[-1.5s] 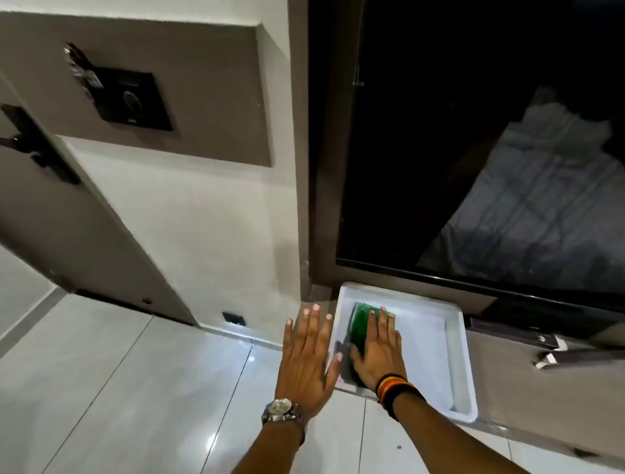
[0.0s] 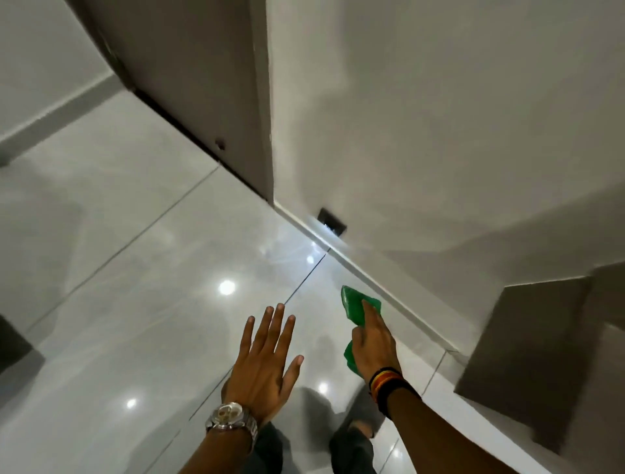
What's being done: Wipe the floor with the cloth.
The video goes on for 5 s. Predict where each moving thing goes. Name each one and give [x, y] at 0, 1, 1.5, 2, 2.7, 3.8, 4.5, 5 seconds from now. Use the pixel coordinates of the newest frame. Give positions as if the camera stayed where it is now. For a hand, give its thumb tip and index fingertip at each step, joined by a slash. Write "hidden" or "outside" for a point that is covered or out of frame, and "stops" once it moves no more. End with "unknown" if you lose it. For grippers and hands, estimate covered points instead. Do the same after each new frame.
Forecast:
green cloth: [359, 324] [341, 295] [323, 266] [304, 266] [310, 254] [304, 263] [288, 250] [277, 234]
left hand: [301, 355]/[292, 316] [273, 288]/[264, 269] stops
right hand: [361, 330]/[364, 301] [335, 296]/[343, 281] [316, 267]/[319, 253] [302, 272]/[293, 257] [303, 255]/[302, 243] [303, 269]/[295, 255] [285, 252]/[277, 240] [272, 235]/[266, 223]

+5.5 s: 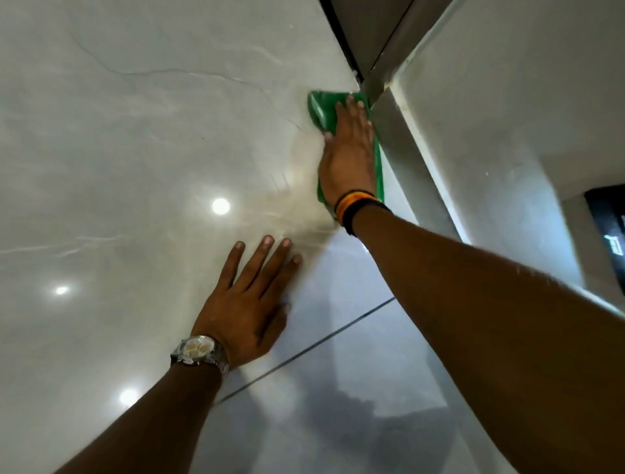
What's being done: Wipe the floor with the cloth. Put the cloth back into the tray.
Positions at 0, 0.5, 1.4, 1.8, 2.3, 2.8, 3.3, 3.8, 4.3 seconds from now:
green cloth: [347, 145] [350, 153] [388, 219] [323, 153] [463, 394] [381, 250] outside hidden hidden
right hand: [333, 136]/[345, 103] [336, 137]/[346, 105] [375, 215]/[383, 178] [316, 160]/[308, 118] [448, 391]/[463, 359] [381, 258]/[381, 213] outside unknown

